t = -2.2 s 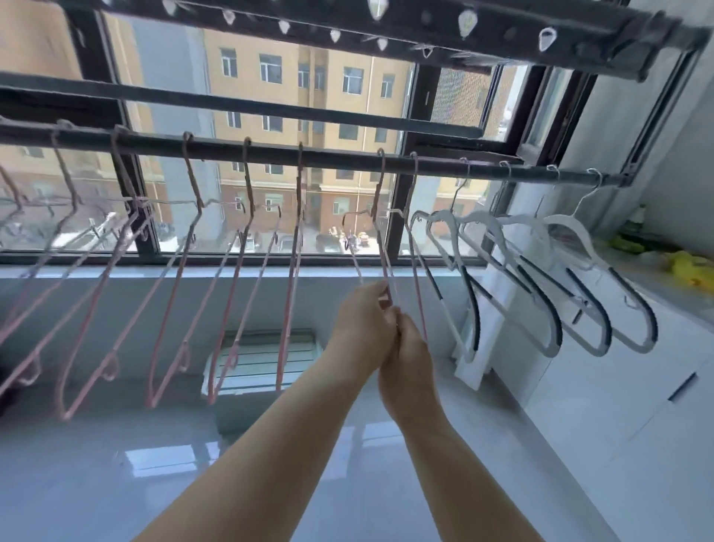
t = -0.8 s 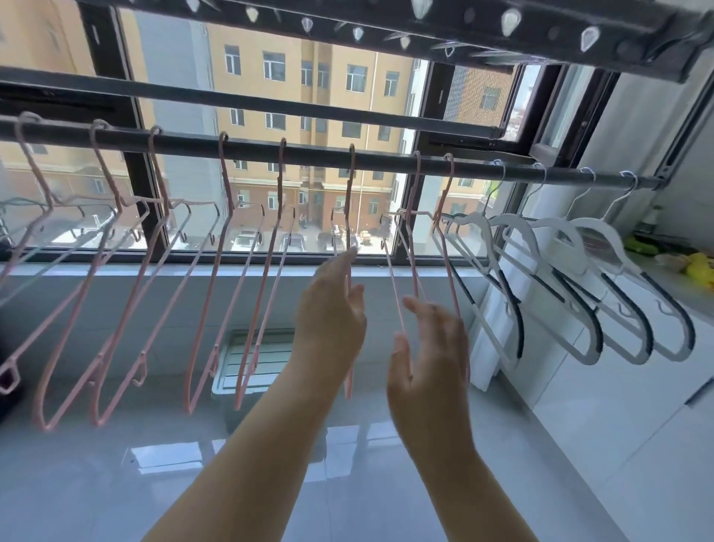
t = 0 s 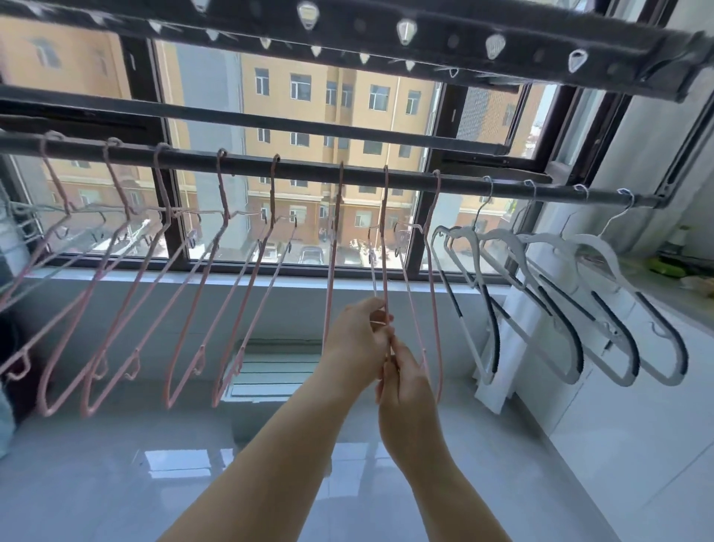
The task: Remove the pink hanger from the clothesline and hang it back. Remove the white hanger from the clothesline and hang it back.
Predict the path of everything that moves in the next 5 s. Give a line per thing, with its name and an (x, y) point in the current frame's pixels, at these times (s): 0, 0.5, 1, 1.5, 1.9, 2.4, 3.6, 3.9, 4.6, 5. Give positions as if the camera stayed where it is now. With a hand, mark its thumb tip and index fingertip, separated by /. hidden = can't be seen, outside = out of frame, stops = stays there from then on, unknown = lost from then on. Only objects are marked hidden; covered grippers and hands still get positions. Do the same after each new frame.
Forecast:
pink hanger: (427, 291) (427, 291) (444, 291) (437, 291) (447, 284) stops
pink hanger: (382, 274) (385, 289) stops
white hanger with black grips: (474, 285) (474, 285) (474, 285) (474, 285) (474, 285) (487, 279) (521, 290) stops
white hanger with black grips: (533, 291) (533, 291) (533, 291) (533, 291) (533, 291) (533, 291) (541, 283) (550, 283) (557, 287) (557, 289)
white hanger with black grips: (586, 291) (586, 291) (586, 291) (586, 291) (586, 291) (586, 291) (586, 291) (586, 291) (592, 284) (605, 291)
left hand: (386, 322)/(392, 305) (408, 299)/(414, 268) (446, 339)/(451, 321) (448, 341)/(458, 320) (474, 332)/(438, 286) (495, 312)/(483, 289) (578, 320)/(563, 312) (586, 322)/(577, 313) (603, 330)/(567, 292) (610, 332)/(570, 288)
right hand: (385, 356)/(374, 324) (452, 360)/(456, 334) (446, 376)/(431, 343) (449, 371)/(431, 342) (511, 339)/(520, 309) (478, 319)/(470, 326) (569, 321)/(560, 314) (582, 328)/(560, 312) (612, 326)/(604, 307) (629, 323)/(615, 304)

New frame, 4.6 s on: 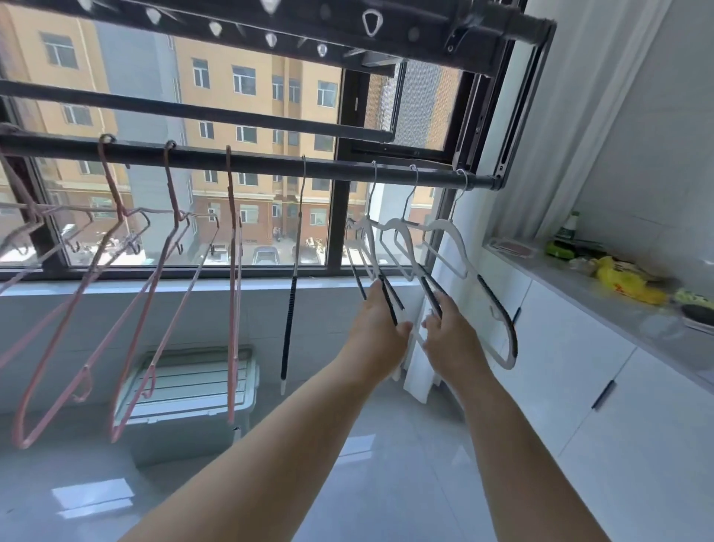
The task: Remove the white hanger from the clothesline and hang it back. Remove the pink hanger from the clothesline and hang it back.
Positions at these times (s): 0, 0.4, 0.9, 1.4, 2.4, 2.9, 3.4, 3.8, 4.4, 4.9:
pink hanger: (234, 285) (234, 285) (234, 285) (234, 285) (234, 285) (234, 285) (234, 285) (227, 277) (256, 280) (259, 282)
white hanger with black grips: (293, 279) (293, 279) (293, 279) (293, 279) (287, 279) (319, 275) (320, 279) (312, 283) (320, 279) (320, 279)
white hanger with black grips: (416, 268) (428, 275) (430, 272) (432, 280) stops
left hand: (411, 317)/(385, 278) (418, 319)/(389, 274) (420, 323)/(387, 280) (391, 346)/(400, 315) (279, 325)/(287, 307) (319, 318)/(322, 299) (250, 298)/(223, 248) (224, 324)/(222, 300) (266, 341)/(262, 304) (265, 336)/(261, 301)
right hand: (432, 312)/(433, 292) (448, 308)/(442, 288) (445, 299)/(457, 279) (382, 300)/(376, 276) (276, 349)/(266, 331) (313, 349)/(297, 318) (318, 350)/(316, 311) (312, 348)/(311, 315) (253, 387)/(253, 335) (256, 386)/(260, 335)

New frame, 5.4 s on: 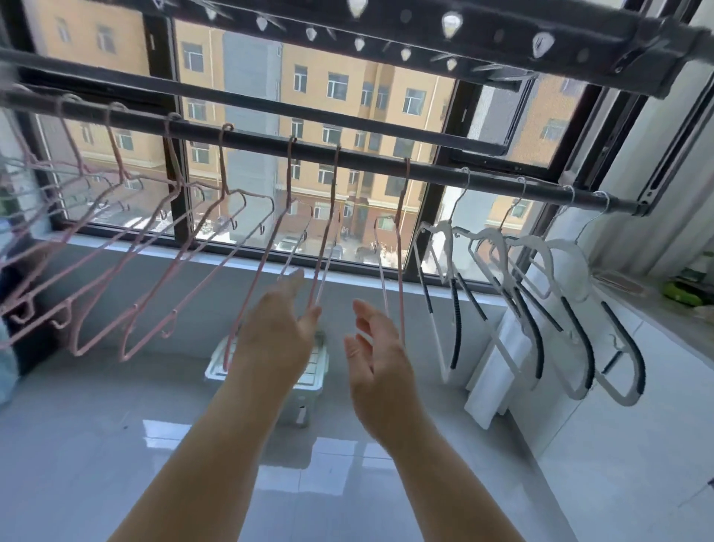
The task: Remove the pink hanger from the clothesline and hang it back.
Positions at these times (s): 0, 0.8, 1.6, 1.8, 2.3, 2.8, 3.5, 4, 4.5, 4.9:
pink hanger: (322, 257) (339, 260) (346, 266) stops
pink hanger: (268, 251) (268, 251) (268, 251) (272, 254) (289, 252) (301, 246) (319, 266) stops
pink hanger: (195, 246) (195, 246) (195, 246) (195, 246) (195, 246) (195, 246) (246, 247) (276, 254) stops
pink hanger: (145, 240) (145, 240) (145, 240) (145, 240) (145, 240) (145, 240) (145, 240) (145, 240) (126, 229) (133, 225)
left hand: (321, 307)/(304, 267) (328, 339)/(320, 304) (263, 316)/(253, 265) (256, 340)/(258, 303) (249, 339)/(271, 311) (209, 302)/(217, 268) (166, 290)/(185, 279) (141, 269)/(151, 239) (76, 301)/(97, 280) (104, 304)/(130, 279)
right hand: (344, 331)/(347, 296) (324, 317)/(311, 288) (282, 304)/(292, 273) (266, 301)/(276, 274) (258, 294)/(257, 265) (222, 265)/(240, 234) (149, 326)/(146, 292) (132, 311)/(170, 278) (71, 314)/(54, 279) (106, 314)/(108, 279)

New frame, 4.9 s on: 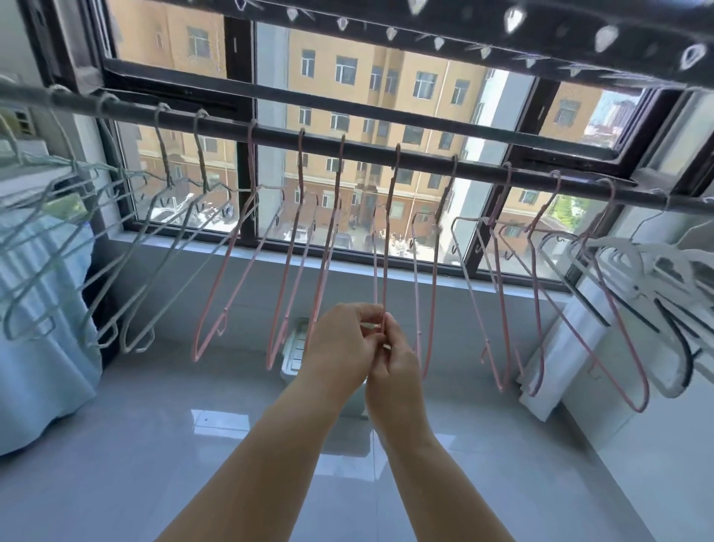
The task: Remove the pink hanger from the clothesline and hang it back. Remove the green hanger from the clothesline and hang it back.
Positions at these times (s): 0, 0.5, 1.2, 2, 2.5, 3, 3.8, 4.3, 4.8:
green hanger: (182, 240) (182, 240) (182, 240) (208, 232) (222, 238) (214, 239) (183, 240) (176, 237) (176, 237)
green hanger: (143, 232) (143, 232) (143, 232) (143, 232) (239, 243) (215, 232) (159, 230) (107, 224) (107, 224)
left hand: (380, 334)/(389, 308) (343, 326)/(331, 288) (160, 349)/(163, 320) (78, 297)/(86, 281) (113, 278)/(133, 274) (82, 265)/(114, 263) (63, 278)/(94, 272) (53, 316)/(66, 282) outside
right hand: (378, 342)/(367, 308) (364, 356)/(373, 307) (238, 402)/(242, 356) (132, 264)/(162, 255) (170, 260)/(190, 238) (176, 261)/(183, 244) (142, 268)/(173, 241) (97, 340)/(136, 281) outside

